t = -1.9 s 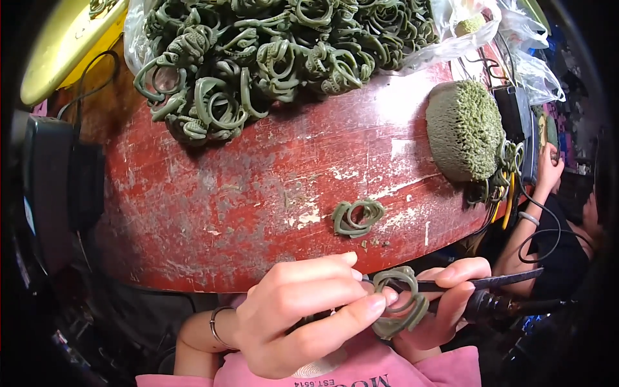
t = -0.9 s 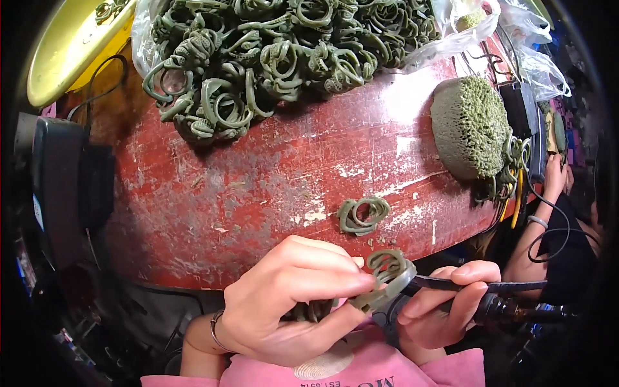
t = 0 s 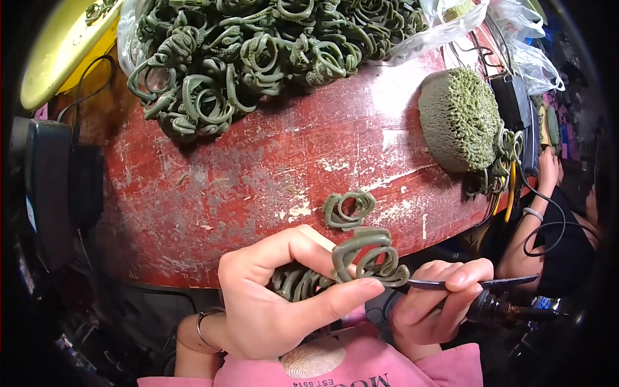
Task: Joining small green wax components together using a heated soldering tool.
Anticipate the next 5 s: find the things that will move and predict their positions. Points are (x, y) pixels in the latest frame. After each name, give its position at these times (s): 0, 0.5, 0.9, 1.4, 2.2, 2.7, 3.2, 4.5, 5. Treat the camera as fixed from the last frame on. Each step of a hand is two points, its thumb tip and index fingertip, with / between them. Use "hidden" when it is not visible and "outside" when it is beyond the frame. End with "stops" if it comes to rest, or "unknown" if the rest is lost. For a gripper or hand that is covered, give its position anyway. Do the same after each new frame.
green wax ring piece: (368, 259) (367, 257) (366, 261) (378, 270) (370, 272) (377, 274) (376, 274) (370, 265) (375, 268)
bunch of green wax rings: (300, 283) (300, 282) (299, 285) (303, 286) (294, 310) (309, 317) (308, 317) (302, 305) (307, 301)
flat metal file knife: (469, 284) (468, 282) (470, 285) (472, 276) (467, 284) (470, 295) (470, 295) (464, 269) (450, 249)
black soldering iron: (503, 309) (500, 305) (499, 310) (494, 302) (509, 309) (501, 331) (501, 326) (503, 290) (471, 280)
left hand: (365, 285)/(341, 274) (365, 283)/(339, 275) (364, 287)/(338, 280) (370, 291)/(356, 269) (357, 285)/(334, 286) (365, 284)/(347, 290) (366, 289)/(343, 295) (365, 282)/(345, 275) (371, 289)/(349, 276)
right hand: (471, 300)/(448, 277) (473, 288)/(447, 284) (468, 303)/(449, 274) (446, 282)/(418, 273) (479, 303)/(451, 273) (472, 311)/(446, 280) (462, 309)/(452, 280) (474, 275)/(435, 269) (410, 271)/(406, 243)

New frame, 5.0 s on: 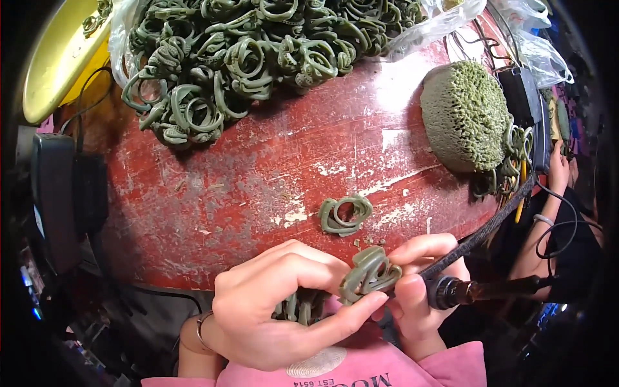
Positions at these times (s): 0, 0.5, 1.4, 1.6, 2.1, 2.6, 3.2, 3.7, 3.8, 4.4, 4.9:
green wax ring piece: (370, 275) (386, 289) (399, 273) (400, 272) (392, 271) (369, 285) (376, 294) (389, 271) (391, 269) (382, 274) (385, 276)
bunch of green wax rings: (299, 306) (305, 320) (305, 301) (306, 300) (300, 297) (299, 298) (307, 309) (313, 304) (311, 304) (305, 290) (308, 293)
flat metal file knife: (451, 257) (449, 263) (453, 262) (454, 261) (448, 259) (445, 264) (460, 266) (456, 274) (456, 272) (447, 253) (466, 287)
black soldering iron: (471, 291) (471, 295) (474, 294) (474, 295) (464, 295) (460, 302) (473, 303) (479, 302) (480, 299) (477, 272) (509, 310)
left hand: (367, 296)/(341, 283) (371, 311)/(350, 295) (377, 293)/(347, 268) (386, 295)/(349, 266) (356, 284)/(353, 252) (370, 289)/(350, 255) (349, 282)/(362, 256) (336, 272)/(360, 250) (337, 272)/(358, 249) (362, 296)/(362, 266) (367, 308)/(369, 279)
right hand: (407, 280)/(404, 249) (397, 286)/(401, 254) (382, 290)/(401, 260) (381, 290)/(398, 259) (374, 289)/(390, 256) (382, 295)/(384, 269) (385, 299)/(398, 272) (395, 296)/(402, 262) (402, 291)/(409, 257) (412, 273)/(399, 256) (488, 293)/(452, 274)

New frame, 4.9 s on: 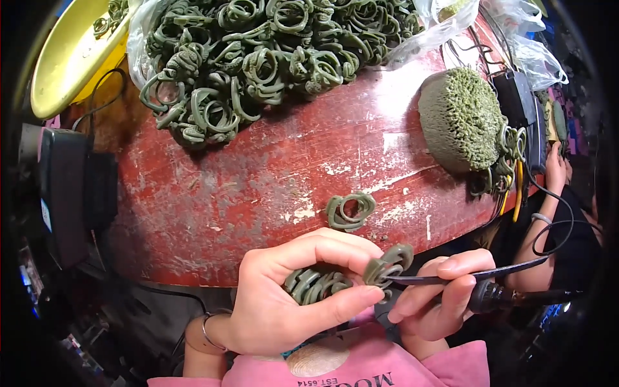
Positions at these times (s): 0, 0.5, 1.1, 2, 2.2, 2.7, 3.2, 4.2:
green wax ring piece: (388, 267) (388, 268) (388, 267) (391, 261) (392, 261) (394, 262) (390, 266) (356, 219)
bunch of green wax rings: (316, 285) (319, 285) (319, 284) (322, 287) (322, 287) (322, 288) (318, 290) (304, 255)
flat metal file knife: (464, 277) (461, 279) (460, 276) (460, 270) (469, 274) (467, 268) (464, 270) (502, 258)
black soldering iron: (508, 297) (502, 299) (503, 298) (504, 286) (513, 289) (509, 284) (513, 274) (504, 243)
right hand: (486, 281)/(451, 265) (479, 282)/(446, 267) (487, 286)/(452, 273) (477, 257)/(447, 264) (475, 265)/(430, 264) (487, 272)/(451, 272) (487, 257)/(453, 268) (460, 242)/(494, 231)

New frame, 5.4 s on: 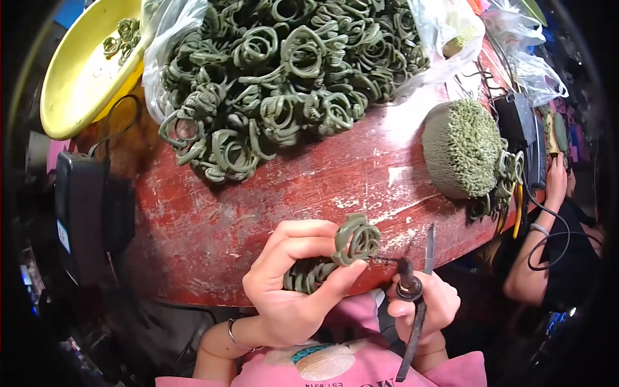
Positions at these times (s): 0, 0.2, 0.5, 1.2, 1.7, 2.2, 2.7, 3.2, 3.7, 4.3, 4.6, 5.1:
green wax ring piece: (356, 239) (352, 238) (352, 239) (356, 238) (358, 236) (356, 235) (355, 235) (357, 235) (359, 237) (372, 265) stops
bunch of green wax rings: (309, 275) (306, 275) (305, 276) (307, 276) (308, 276) (306, 275) (306, 274) (308, 274) (310, 276) (310, 299) (311, 294) (315, 288)
flat metal file knife: (422, 302) (418, 301) (418, 301) (420, 300) (422, 301) (421, 299) (420, 298) (428, 298) (426, 298) (436, 305) (432, 312) (435, 310)
black soldering iron: (407, 281) (401, 278) (401, 275) (403, 274) (406, 274) (407, 273) (406, 274) (421, 276) (422, 274) (451, 284) (450, 290) (454, 290)
left hand: (354, 263)/(337, 247) (352, 263)/(334, 246) (351, 265)/(335, 245) (353, 264)/(337, 244) (353, 264)/(336, 243) (353, 263)/(337, 242) (352, 263)/(338, 241) (354, 262)/(338, 241) (354, 262)/(340, 244) (358, 284)/(354, 263) (359, 286)/(351, 263) (360, 282)/(357, 258)
right hand: (374, 307)/(407, 277) (367, 306)/(398, 278) (370, 302)/(400, 277) (373, 300)/(401, 276) (374, 301)/(401, 278) (377, 301)/(402, 278) (380, 299)/(400, 280) (389, 303)/(405, 280) (401, 298)/(407, 277) (379, 294)/(400, 282) (375, 294)/(392, 276) (380, 295)/(396, 279)

